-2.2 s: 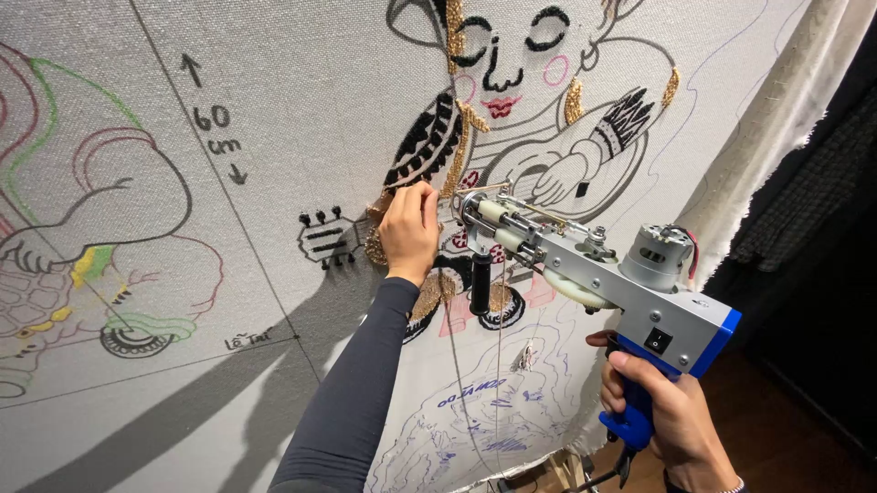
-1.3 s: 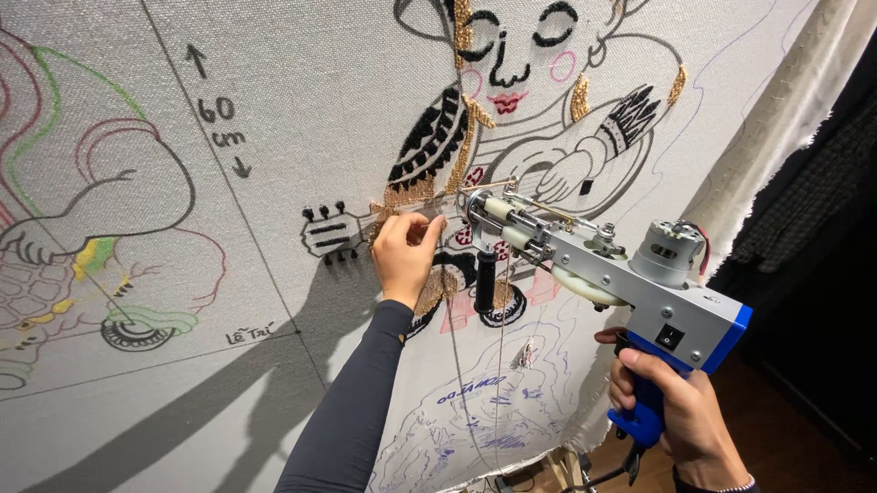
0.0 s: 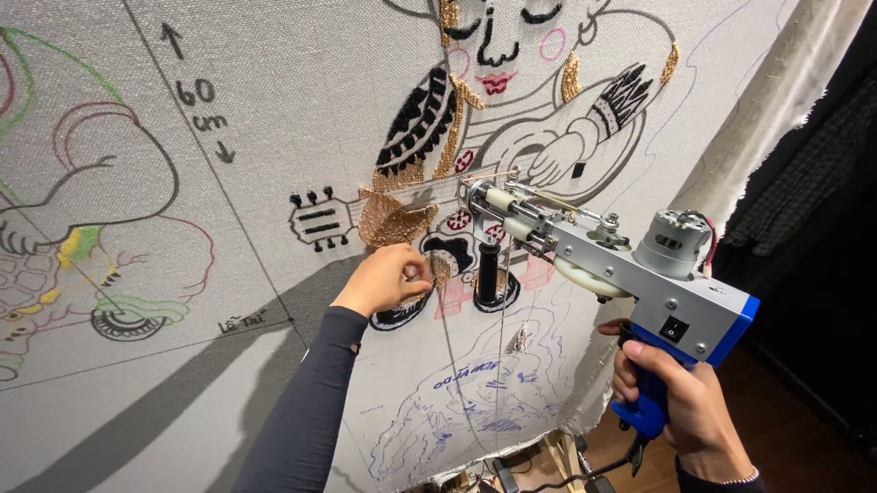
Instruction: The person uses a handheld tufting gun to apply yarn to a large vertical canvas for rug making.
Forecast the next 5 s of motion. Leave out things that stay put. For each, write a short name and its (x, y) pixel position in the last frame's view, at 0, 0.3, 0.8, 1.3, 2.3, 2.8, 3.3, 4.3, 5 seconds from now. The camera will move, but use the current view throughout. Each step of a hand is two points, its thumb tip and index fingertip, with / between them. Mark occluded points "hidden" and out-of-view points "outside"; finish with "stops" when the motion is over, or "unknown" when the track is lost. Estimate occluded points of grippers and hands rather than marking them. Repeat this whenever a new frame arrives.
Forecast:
silver and blue tufting gun: (630, 278) (627, 282) (607, 290) (597, 280) (593, 271) (570, 268) (538, 263) (547, 255) (547, 248)
beige yarn strand: (473, 181) (469, 184) (480, 322) stops
left hand: (430, 290)/(423, 281) (433, 287)/(420, 276) (498, 272)/(492, 247) (497, 259)/(498, 256) (499, 255)/(496, 254) (485, 250)/(480, 248) (472, 243)/(471, 244) (473, 233)/(469, 235) (469, 225)/(466, 228)
right hand: (631, 344)/(617, 341) (627, 348)/(605, 337) (614, 355)/(593, 344) (605, 347)/(587, 340) (599, 337)/(577, 328) (573, 333)/(558, 322) (540, 322)/(533, 317) (544, 316)/(541, 313) (546, 309)/(542, 310)

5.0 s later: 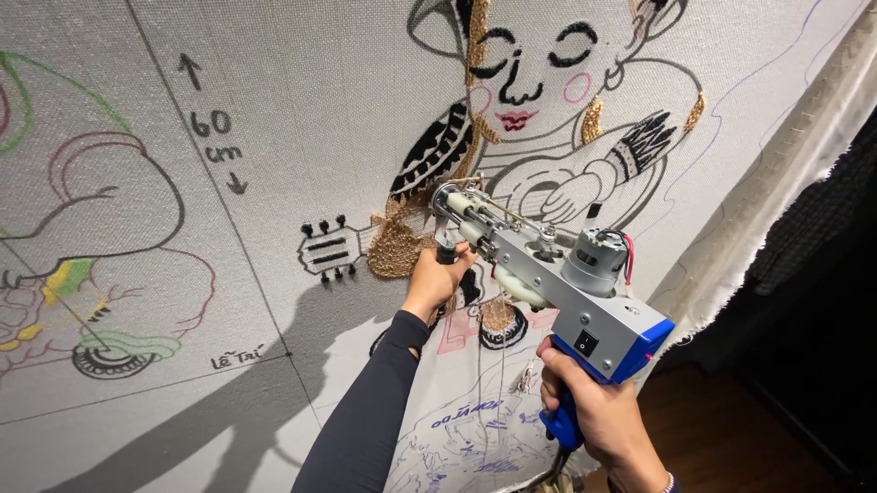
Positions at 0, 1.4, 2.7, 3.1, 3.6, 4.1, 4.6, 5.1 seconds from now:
silver and blue tufting gun: (554, 286) (615, 303) (621, 336) (617, 331) (588, 320) (558, 314) (560, 307) (562, 301)
left hand: (473, 255)/(471, 257) (510, 270)/(509, 263) (513, 301)/(514, 294) (512, 299)/(511, 293) (499, 287)/(499, 281) (484, 278)/(487, 277) (486, 267)/(485, 272) (487, 265)/(490, 261)
right hand: (551, 355)/(546, 354) (616, 378)/(596, 363) (625, 414)/(607, 396) (622, 411)/(608, 396) (594, 395)/(581, 376) (559, 382)/(552, 372) (559, 375)/(555, 369) (560, 368)/(554, 363)

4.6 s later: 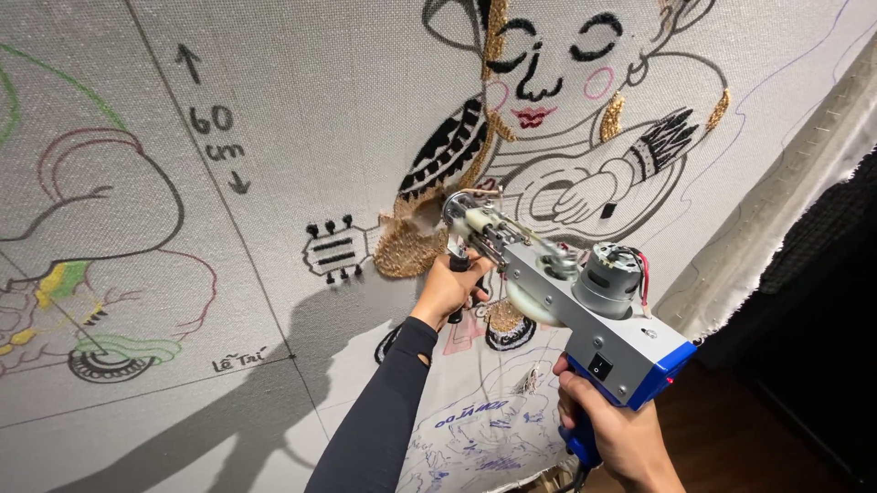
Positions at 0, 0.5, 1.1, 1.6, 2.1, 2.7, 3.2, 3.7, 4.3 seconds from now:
silver and blue tufting gun: (566, 305) (568, 299) (573, 289) (611, 311) (685, 332) (532, 286) (393, 265) (454, 286) (517, 296)
beige yarn strand: (484, 363) (484, 363) (484, 363) (484, 363) (484, 363) (454, 320) (643, 380) (784, 431) (454, 399)
left hand: (489, 262)/(488, 267) (490, 259)/(493, 256) (487, 243)/(482, 242) (506, 262)/(508, 252) (535, 283)/(539, 279) (404, 283)/(406, 279) (310, 273)/(308, 278) (373, 284)/(373, 290) (424, 288)/(426, 292)
right hand: (565, 378)/(561, 371) (567, 371)/(560, 365) (572, 363)/(568, 358) (607, 386)/(589, 359) (705, 425)/(661, 385) (526, 404)/(538, 414) (755, 343)/(750, 338) outside (615, 383)/(602, 355)

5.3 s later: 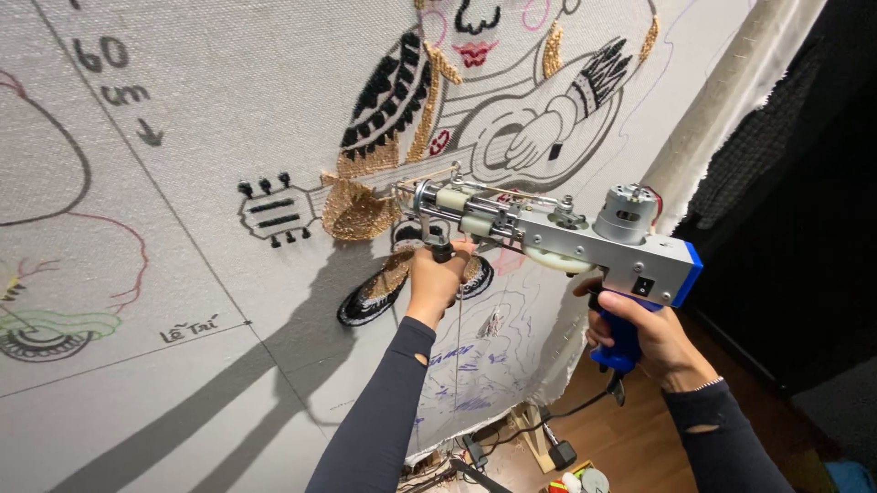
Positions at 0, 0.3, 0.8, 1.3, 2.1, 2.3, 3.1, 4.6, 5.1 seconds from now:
silver and blue tufting gun: (582, 246) (595, 249) (594, 248) (587, 246) (519, 251) (521, 250) (533, 243) (622, 258) (598, 267)
left hand: (467, 248)/(472, 247) (481, 237)/(480, 238) (482, 238)/(481, 235) (478, 237)/(476, 234) (444, 226)/(442, 231) (443, 223)/(441, 230) (447, 211)/(444, 212) (491, 229)/(496, 225) (485, 248)/(483, 237)
right hand: (605, 298)/(580, 294) (612, 303)/(591, 300) (614, 300)/(591, 298) (604, 299)/(586, 299) (519, 313)/(525, 325) (519, 309)/(527, 326) (529, 301)/(532, 310) (626, 320)/(602, 312) (606, 329)/(583, 322)

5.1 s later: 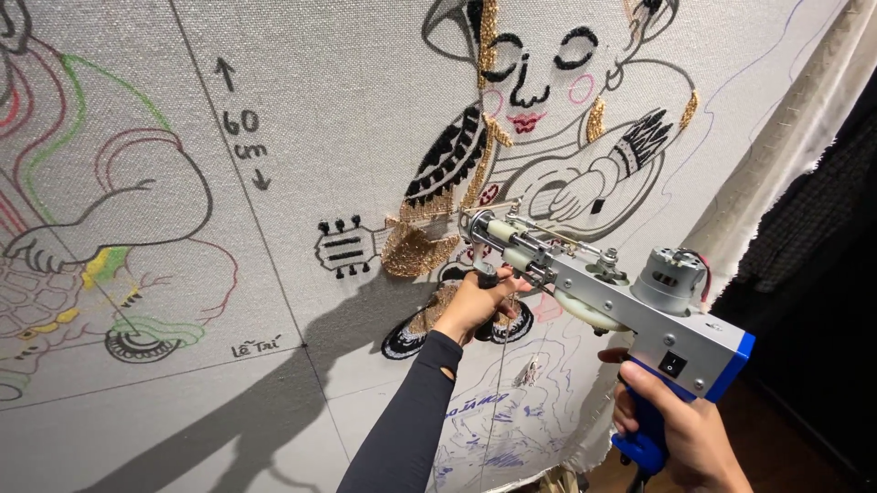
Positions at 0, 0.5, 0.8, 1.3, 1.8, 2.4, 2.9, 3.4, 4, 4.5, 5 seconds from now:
silver and blue tufting gun: (623, 307) (618, 307) (612, 304) (573, 295) (563, 288) (571, 277) (571, 269) (617, 293) (602, 336) (582, 334) (579, 330)
left hand: (515, 280)/(514, 271) (514, 280)/(518, 285) (511, 279)/(517, 284) (497, 270)/(496, 271) (487, 262)/(489, 260) (489, 247)/(487, 249) (487, 238)/(489, 234) (509, 263)/(510, 258) (508, 292)/(505, 291) (498, 288)/(492, 289) (497, 288)/(490, 287)
right hand: (627, 367)/(605, 359) (622, 364)/(602, 361) (613, 362)/(596, 357) (572, 350)/(576, 356) (556, 341)/(561, 351) (564, 331)/(567, 344) (563, 324)/(566, 336) (609, 352)/(595, 344) (595, 393)/(596, 384) (572, 386)/(573, 376) (572, 385)/(574, 377)

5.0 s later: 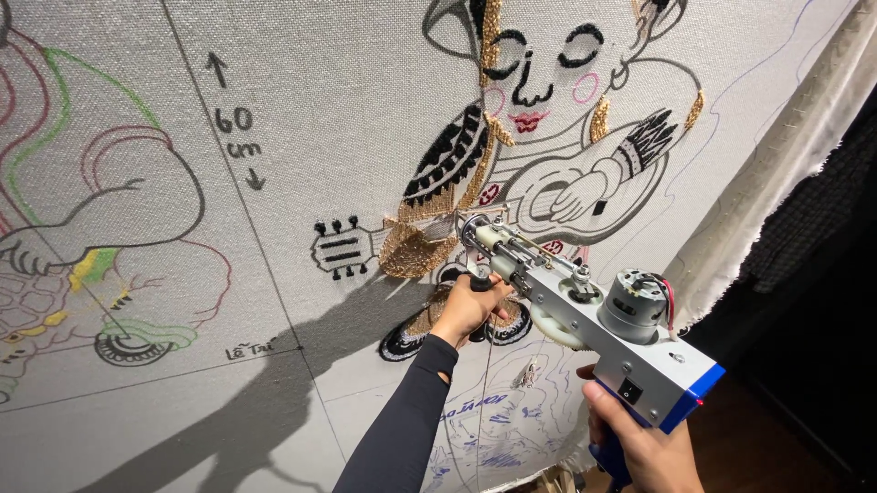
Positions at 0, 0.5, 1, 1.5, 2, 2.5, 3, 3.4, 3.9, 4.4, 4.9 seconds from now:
silver and blue tufting gun: (595, 331) (621, 340) (624, 334) (614, 327) (552, 312) (547, 303) (556, 289) (558, 284) (561, 278) (608, 302) (635, 322)
left hand: (509, 286)/(501, 285) (514, 292)/(513, 293) (515, 289)/(510, 288) (511, 283)/(507, 283) (488, 268)/(481, 270) (483, 259)/(476, 260) (489, 251)/(480, 251) (488, 245)/(481, 244) (492, 232)/(486, 236) (513, 256)/(511, 256) (525, 275)/(523, 273)
right hand: (589, 389)/(589, 380) (614, 397)/(610, 384) (620, 389)/(611, 378) (608, 380)/(600, 367) (542, 369)/(548, 367) (533, 353)/(540, 361) (543, 341)/(548, 349) (543, 336)/(550, 341) (547, 332)/(553, 341) (595, 357)/(591, 343) (627, 382)/(620, 367)

